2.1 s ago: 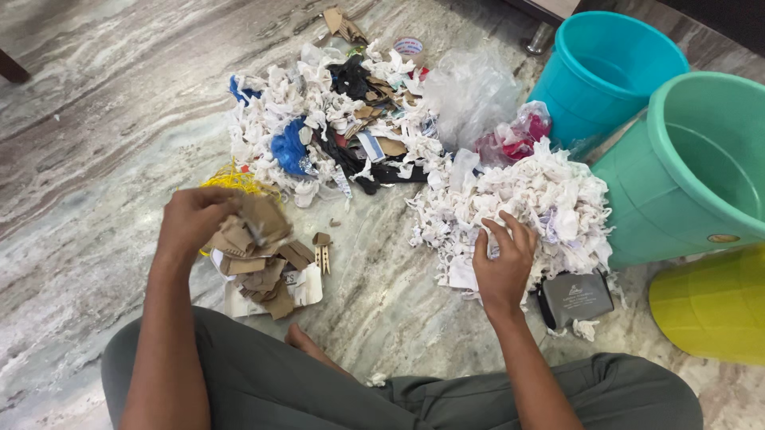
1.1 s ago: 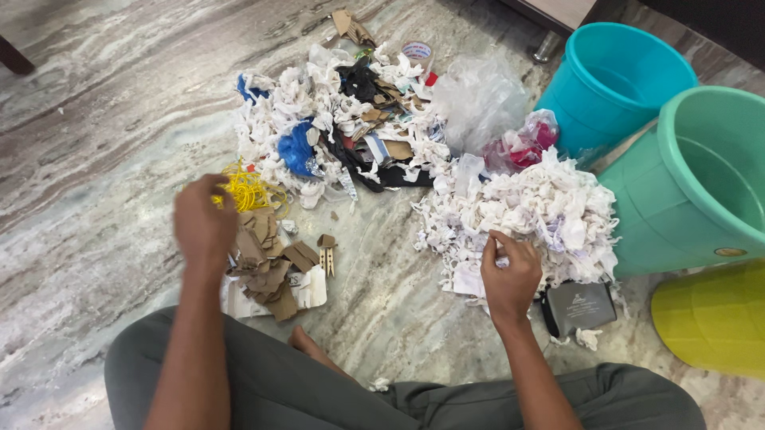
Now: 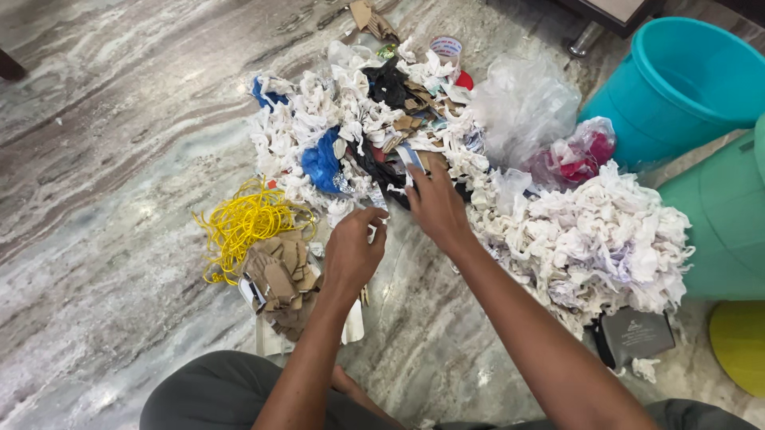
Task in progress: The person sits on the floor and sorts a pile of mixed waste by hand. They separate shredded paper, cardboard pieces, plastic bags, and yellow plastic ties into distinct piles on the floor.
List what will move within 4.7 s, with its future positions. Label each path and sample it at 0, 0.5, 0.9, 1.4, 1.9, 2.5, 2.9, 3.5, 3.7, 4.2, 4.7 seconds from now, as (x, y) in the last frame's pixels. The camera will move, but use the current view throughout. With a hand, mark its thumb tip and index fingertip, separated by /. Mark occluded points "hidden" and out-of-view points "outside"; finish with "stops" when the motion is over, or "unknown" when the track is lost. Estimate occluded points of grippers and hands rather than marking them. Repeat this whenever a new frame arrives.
small flattened white and blue carton: (409, 159) (406, 161) (420, 187) (356, 275) (360, 281) stops
black phone case: (445, 193) (445, 193) (445, 193) (445, 193) (445, 193) (437, 188) (438, 189) (422, 230) (421, 228) (444, 216) (513, 284)
left hand: (383, 228)/(385, 215) (382, 227)/(385, 215) (379, 227)/(382, 216) (347, 217)/(350, 206) (348, 219)/(351, 210) (367, 214)/(372, 205) (370, 214)/(374, 205) (370, 215)/(374, 206) (370, 215)/(374, 206) (371, 218)/(375, 209) (381, 225)/(384, 217)
right hand: (407, 188)/(412, 164) (408, 187)/(417, 162) (438, 224)/(432, 212) (366, 294)/(369, 276) (398, 284)/(398, 273) (428, 234)/(437, 194) (419, 234)/(425, 184) (405, 250)/(426, 225) (396, 248)/(425, 221) (464, 226)/(473, 211) (558, 279)/(549, 267)

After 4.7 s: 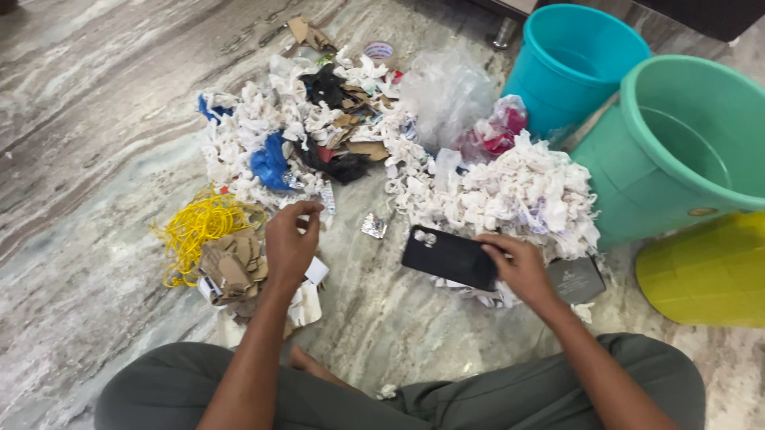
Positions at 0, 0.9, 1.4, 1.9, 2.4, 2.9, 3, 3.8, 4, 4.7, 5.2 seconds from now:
black phone case: (451, 257) (563, 272) (563, 287) stops
small clear plastic bag: hidden hidden hidden hidden hidden hidden hidden (335, 231) (337, 237) (343, 227) (349, 251)
crumpled blue plastic bag: (270, 162) (270, 162) (270, 162) (270, 162) (270, 162) (270, 162) (270, 162) (308, 179) (326, 187) (385, 198) (395, 209)
left hand: (317, 213)/(319, 205) (331, 223)/(336, 215) (328, 216)/(332, 207) (310, 209)/(313, 197) (279, 201)/(276, 188) (240, 206)/(203, 173) (238, 207)/(204, 177) (315, 246)/(316, 214) (320, 260)/(335, 229) (373, 265)/(378, 256) (337, 262)/(351, 254)
right hand: (487, 246)/(479, 236) (603, 251)/(601, 239) (580, 238)/(581, 236) (472, 238)/(474, 235) (338, 253)/(336, 245) (279, 214)/(285, 172) (276, 216)/(287, 171) (354, 253)/(345, 242) (365, 273)/(352, 262) (407, 279)/(406, 274) (407, 281)/(409, 260)

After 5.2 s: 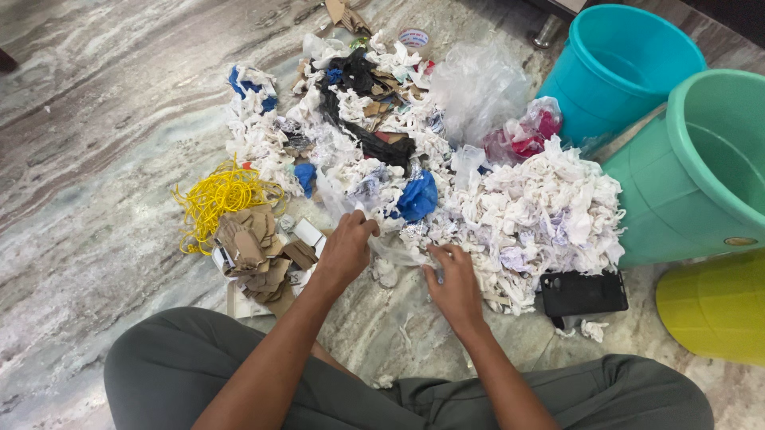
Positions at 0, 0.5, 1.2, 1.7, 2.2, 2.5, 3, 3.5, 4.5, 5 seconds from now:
small clear plastic bag: (371, 233) (320, 190) (361, 193) stops
small white paper wad: (384, 272) (384, 272) (386, 259) (388, 250) (390, 245) (397, 242) (411, 252) (461, 252) hidden hidden
handful of white paper scraps: hidden (422, 272) (421, 256) (429, 264) (502, 230) (583, 158) hidden hidden hidden hidden
left hand: (359, 243)/(374, 236) (290, 195)/(298, 180) (381, 259)/(386, 239) (379, 266)/(390, 262) (390, 255)/(403, 241) (401, 250)/(404, 238) (406, 257)/(414, 247) (458, 251)/(465, 247) (582, 221)/(588, 190) (590, 218)/(604, 185)
right hand: (426, 269)/(431, 248) (437, 266)/(431, 255) (411, 299)/(408, 262) (429, 291)/(419, 276) (510, 237)/(502, 218) (586, 181)/(585, 160) (552, 206)/(559, 191) (599, 221)/(610, 205) (615, 222)/(619, 213) (614, 225)/(615, 216)

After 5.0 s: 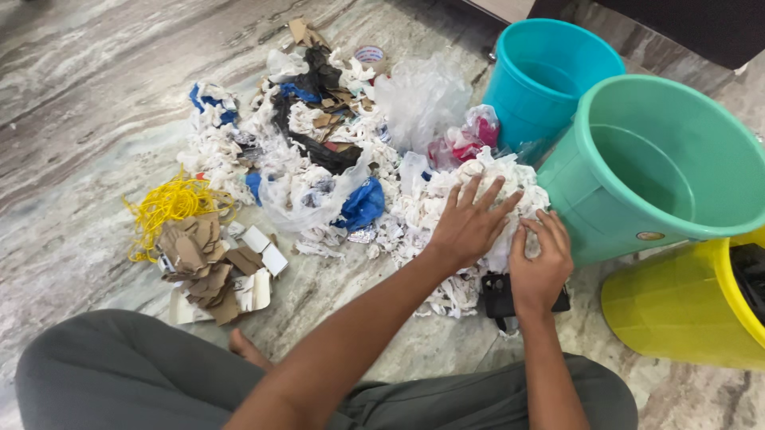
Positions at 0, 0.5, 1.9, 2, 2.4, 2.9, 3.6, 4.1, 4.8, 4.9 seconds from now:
small clear plastic bag: (310, 201) (314, 197) (356, 209) (363, 226) (380, 234) (367, 233) (355, 237) (364, 219) (463, 142) (465, 146)
left hand: (505, 224)/(516, 192) (329, 225)/(303, 185) (313, 242)/(310, 213) (332, 258)/(333, 232) (358, 266)/(351, 226) (347, 256)/(357, 215) (339, 242)/(355, 228) (342, 244)/(330, 184) (333, 221)/(336, 190) (334, 223)/(338, 193)
right hand: (523, 229)/(523, 221) (479, 237)/(480, 229) (334, 253)/(377, 196) (335, 251)/(367, 196) (370, 250)/(381, 223) (361, 266)/(359, 235) (333, 272)/(338, 226) (364, 240)/(350, 209) (430, 150)/(455, 132) (428, 157)/(453, 146)

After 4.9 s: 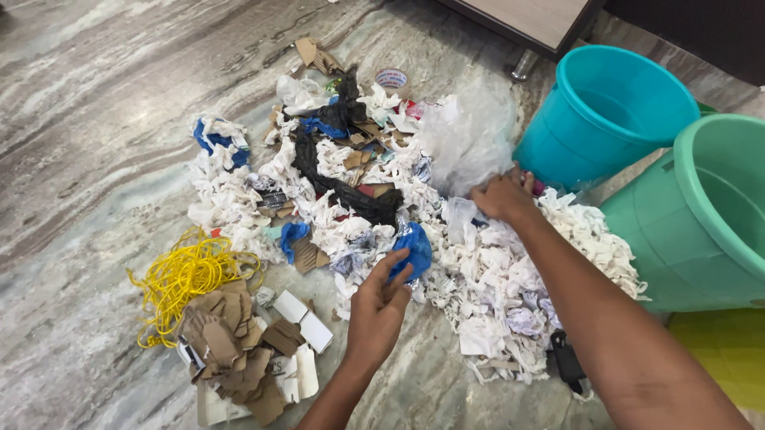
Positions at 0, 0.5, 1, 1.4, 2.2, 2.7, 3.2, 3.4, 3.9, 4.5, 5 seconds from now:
small clear plastic bag: (510, 174) (509, 163) (528, 151) (550, 150) (519, 156) (534, 149) (583, 174) stops
clump of shredded white paper: hidden hidden hidden hidden hidden hidden (365, 269) (365, 269) (371, 278) (404, 288) (430, 312)
left hand: (404, 290)/(404, 252) (402, 288)/(405, 257) (356, 278)/(357, 255) (342, 275)/(342, 260) (347, 277)/(350, 261) (347, 278)/(351, 261) (372, 289)/(339, 256) (378, 297)/(339, 253) (357, 303)/(349, 270) (394, 300)/(392, 278) (419, 318)/(417, 286)
right hand: (472, 189)/(495, 174) (477, 192)/(495, 170) (503, 185)/(528, 136) (499, 197)/(528, 151) (475, 205)/(498, 171) (502, 186)/(508, 166) (507, 205)/(510, 170) (506, 220)/(507, 190) (408, 306)/(397, 266) (414, 328)/(416, 293) (440, 334)/(447, 292)

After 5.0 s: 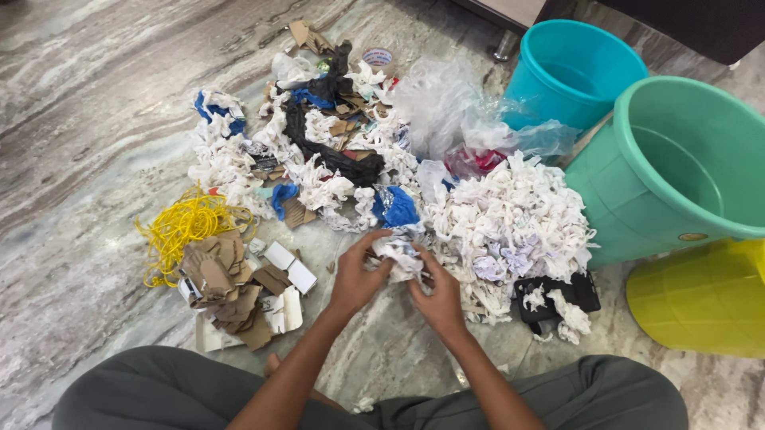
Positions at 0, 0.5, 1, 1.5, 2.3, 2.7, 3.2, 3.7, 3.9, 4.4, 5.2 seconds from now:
clump of shredded white paper: (398, 257) (309, 212) (357, 234) (381, 249) (433, 273) (458, 267) (558, 200) hidden hidden hidden hidden
twisted white tissue scrap: (570, 315) (570, 315) (570, 315) (570, 315) (570, 315) (570, 315) (570, 315) (570, 315) (564, 306) (570, 299) (567, 310)
left hand: (389, 262)/(388, 235) (299, 223)/(282, 198) (352, 241)/(351, 233) (370, 246)/(377, 239) (412, 256)/(431, 256) (431, 271)/(448, 256) (410, 272)/(416, 257) (421, 286)/(424, 271) stops
right hand: (408, 279)/(415, 241) (402, 280)/(404, 260) (398, 297)/(390, 284) (396, 280)/(400, 261) (425, 273)/(426, 257) (456, 268)/(451, 247) (554, 213)/(562, 183) (573, 304)/(595, 289) (556, 303)/(586, 297) (572, 308)/(579, 302) (570, 327)/(571, 301)

